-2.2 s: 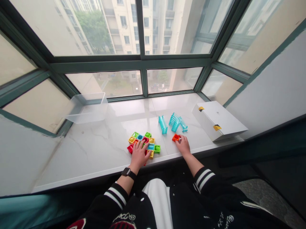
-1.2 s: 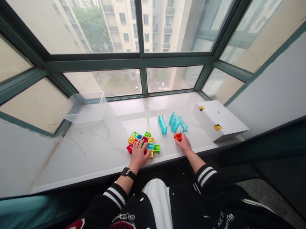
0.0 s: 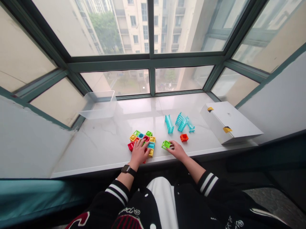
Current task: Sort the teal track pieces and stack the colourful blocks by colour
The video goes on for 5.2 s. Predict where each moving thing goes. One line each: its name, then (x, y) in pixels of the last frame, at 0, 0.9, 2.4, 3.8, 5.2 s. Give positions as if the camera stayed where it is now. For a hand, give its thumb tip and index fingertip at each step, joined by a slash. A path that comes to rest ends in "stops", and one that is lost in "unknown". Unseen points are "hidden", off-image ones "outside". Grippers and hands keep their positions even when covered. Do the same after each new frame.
green block: (166, 145) (158, 148) (175, 138) stops
left hand: (149, 149)/(150, 142) (157, 151)/(157, 142) (150, 147)/(148, 139) (150, 147)/(147, 139) (147, 145)/(148, 139)
right hand: (167, 149)/(168, 144) (161, 155)/(161, 146) (177, 141)/(174, 135) (175, 140)/(172, 133) (159, 159)/(156, 155)

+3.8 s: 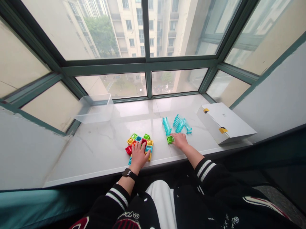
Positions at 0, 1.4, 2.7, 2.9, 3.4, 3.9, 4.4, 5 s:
yellow block: (150, 156) (152, 157) (160, 147) (159, 148) (158, 146) (160, 149) (178, 148) (175, 150)
left hand: (149, 150)/(146, 142) (145, 148)/(146, 142) (160, 150)/(157, 142) (159, 150)/(157, 143) (159, 149)/(156, 144) (158, 147)/(157, 145) (149, 149)/(148, 142) (147, 150)/(145, 143)
right hand: (174, 142)/(170, 135) (158, 162)/(155, 158) (162, 152)/(162, 143) (161, 153)/(161, 144) (162, 153)/(162, 142) (157, 153)/(158, 142) (175, 152)/(177, 143) (173, 154)/(174, 147)

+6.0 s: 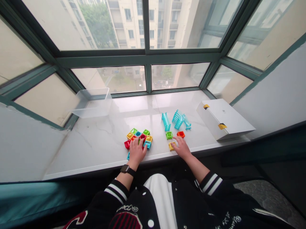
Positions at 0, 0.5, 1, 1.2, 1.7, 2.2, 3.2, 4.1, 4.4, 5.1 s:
blue block: (148, 144) (148, 144) (148, 144) (148, 144) (148, 144) (149, 146) (155, 144) (157, 142) (158, 143) (166, 142)
left hand: (146, 145)/(143, 139) (146, 145)/(143, 139) (146, 145)/(143, 139) (145, 144)/(143, 139) (143, 144)/(144, 139) (144, 143)/(144, 138) (144, 142)/(145, 138) (155, 143)/(155, 139) (156, 143)/(154, 143) (156, 144)/(155, 142)
right hand: (172, 143)/(172, 138) (168, 141)/(167, 137) (168, 141)/(167, 137) (168, 141)/(167, 136) (153, 153)/(149, 147) (151, 153)/(150, 149) (159, 149)/(159, 144) (159, 148)/(160, 138) (160, 149)/(159, 138) (163, 147)/(165, 135)

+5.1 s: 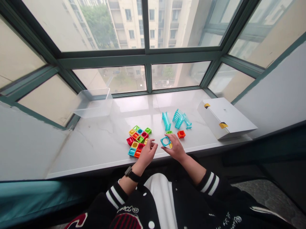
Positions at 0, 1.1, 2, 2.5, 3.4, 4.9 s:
blue block: (166, 141) (185, 144) (184, 144) hidden hidden (184, 144)
left hand: (156, 143)/(156, 141) (144, 144)/(142, 138) (144, 144)/(142, 138) (144, 144)/(142, 138) (144, 143)/(142, 138) (143, 144)/(142, 141)
right hand: (163, 146)/(165, 135) (182, 146)/(186, 139) (185, 141)/(186, 134) (179, 138)/(179, 134) (175, 137)/(174, 133) (154, 148)/(155, 146)

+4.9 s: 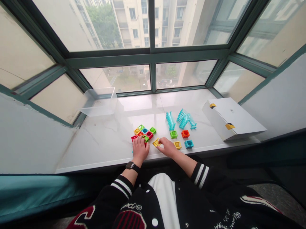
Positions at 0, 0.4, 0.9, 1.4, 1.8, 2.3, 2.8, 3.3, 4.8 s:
yellow block: (157, 143) (163, 146) (159, 146) (157, 144) (158, 147) (159, 144) (168, 142) (183, 137) (177, 144)
left hand: (147, 143)/(146, 140) (145, 142)/(145, 138) (158, 150)/(156, 146) (155, 147)/(157, 144) (153, 147)/(159, 146) (155, 144)/(156, 141) (168, 143)/(165, 140) (171, 144)/(168, 138) (175, 148)/(175, 144)
right hand: (158, 147)/(159, 145) (166, 149)/(166, 145) (162, 151)/(160, 146) (163, 149)/(162, 139) (161, 151)/(159, 141) (163, 147)/(158, 139) (168, 146)/(166, 135) (180, 141)/(183, 132) (177, 146)/(177, 139)

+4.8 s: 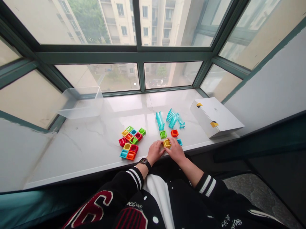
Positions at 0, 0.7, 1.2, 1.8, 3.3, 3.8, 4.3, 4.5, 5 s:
cluster of colourful blocks: (131, 141) (131, 141) (131, 141) (131, 141) (137, 140) stops
left hand: (164, 149)/(164, 144) (164, 149)/(164, 144) (164, 149)/(164, 145) (159, 148)/(160, 142) (142, 144)/(142, 138) (143, 143)/(143, 140) (144, 143)/(142, 141) (144, 143)/(141, 142) (144, 143)/(139, 143)
right hand: (166, 147)/(166, 139) (166, 147)/(166, 139) (166, 147)/(167, 139) (166, 147)/(166, 138) (150, 159)/(146, 148) (150, 157)/(146, 148) (152, 156)/(147, 149) (152, 155)/(148, 149) (147, 159)/(148, 147)

